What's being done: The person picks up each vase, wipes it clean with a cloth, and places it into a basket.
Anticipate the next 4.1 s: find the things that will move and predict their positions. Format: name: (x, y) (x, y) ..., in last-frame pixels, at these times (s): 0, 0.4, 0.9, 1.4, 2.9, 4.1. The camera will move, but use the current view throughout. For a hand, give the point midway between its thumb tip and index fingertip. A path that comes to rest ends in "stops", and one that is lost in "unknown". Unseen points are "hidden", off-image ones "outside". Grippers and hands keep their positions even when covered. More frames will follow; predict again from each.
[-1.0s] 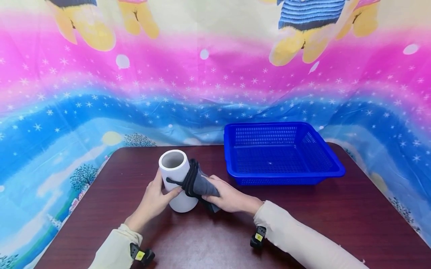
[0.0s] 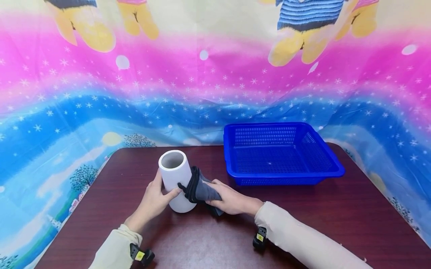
dark gray cloth: (203, 190) (203, 191) (205, 194) (207, 199) (211, 204) (212, 204)
right hand: (203, 192) (204, 192) (206, 196) (209, 201) (216, 207) (216, 207)

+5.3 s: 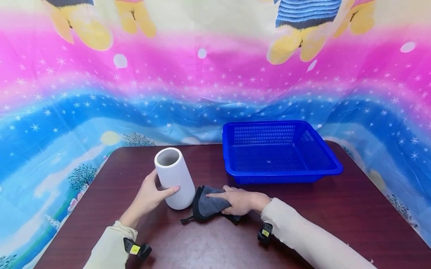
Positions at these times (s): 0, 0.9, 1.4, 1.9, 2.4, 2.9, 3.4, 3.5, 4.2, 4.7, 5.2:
dark gray cloth: (211, 203) (213, 201) (212, 194) (207, 185) (201, 170) (187, 165) (185, 167) (185, 167) (187, 170) (190, 176) (191, 178)
right hand: (216, 206) (217, 204) (217, 196) (212, 187) (206, 172) (193, 167) (190, 168) (190, 169) (191, 173) (192, 180) (193, 182)

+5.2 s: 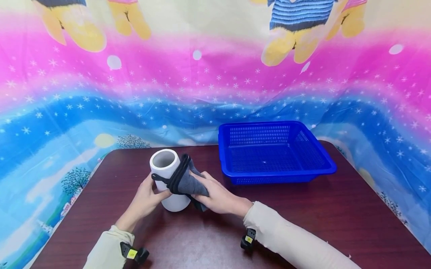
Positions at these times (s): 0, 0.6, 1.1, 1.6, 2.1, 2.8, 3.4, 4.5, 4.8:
dark gray cloth: (187, 179) (188, 181) (191, 184) (193, 187) (196, 192) (199, 197) (200, 201) (201, 203) (203, 203)
right hand: (190, 184) (191, 186) (192, 189) (194, 192) (197, 195) (201, 201) (205, 207) stops

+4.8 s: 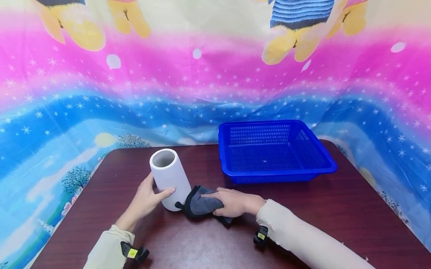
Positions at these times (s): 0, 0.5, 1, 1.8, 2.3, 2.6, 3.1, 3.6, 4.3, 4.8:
dark gray cloth: (203, 203) (209, 200) (208, 193) (205, 180) (198, 168) (188, 167) (185, 169) (185, 171) (186, 172) (188, 176)
right hand: (209, 207) (214, 203) (214, 195) (211, 181) (203, 170) (194, 169) (191, 171) (191, 175) (191, 177) (192, 181)

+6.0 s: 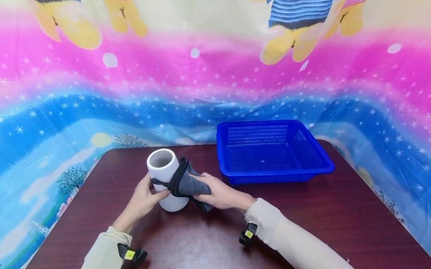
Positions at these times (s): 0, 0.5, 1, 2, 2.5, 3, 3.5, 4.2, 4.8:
dark gray cloth: (189, 182) (189, 183) (192, 187) (195, 192) (195, 194) (196, 195) (197, 198) (198, 200) (198, 201)
right hand: (192, 187) (191, 188) (194, 192) (197, 199) (198, 200) (199, 201) (201, 203) (203, 206) (204, 206)

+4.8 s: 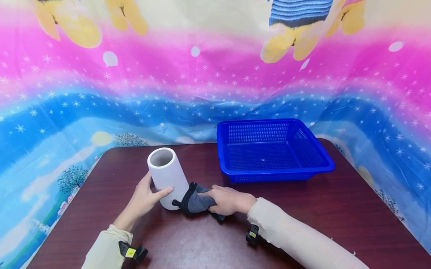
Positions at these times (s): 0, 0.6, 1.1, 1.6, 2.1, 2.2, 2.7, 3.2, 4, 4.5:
dark gray cloth: (199, 200) (202, 199) (205, 194) (204, 182) (196, 173) (193, 170) (186, 171) (187, 173) (187, 175) (189, 177)
right hand: (205, 205) (207, 202) (210, 195) (208, 184) (200, 174) (198, 172) (191, 171) (192, 175) (192, 178) (193, 180)

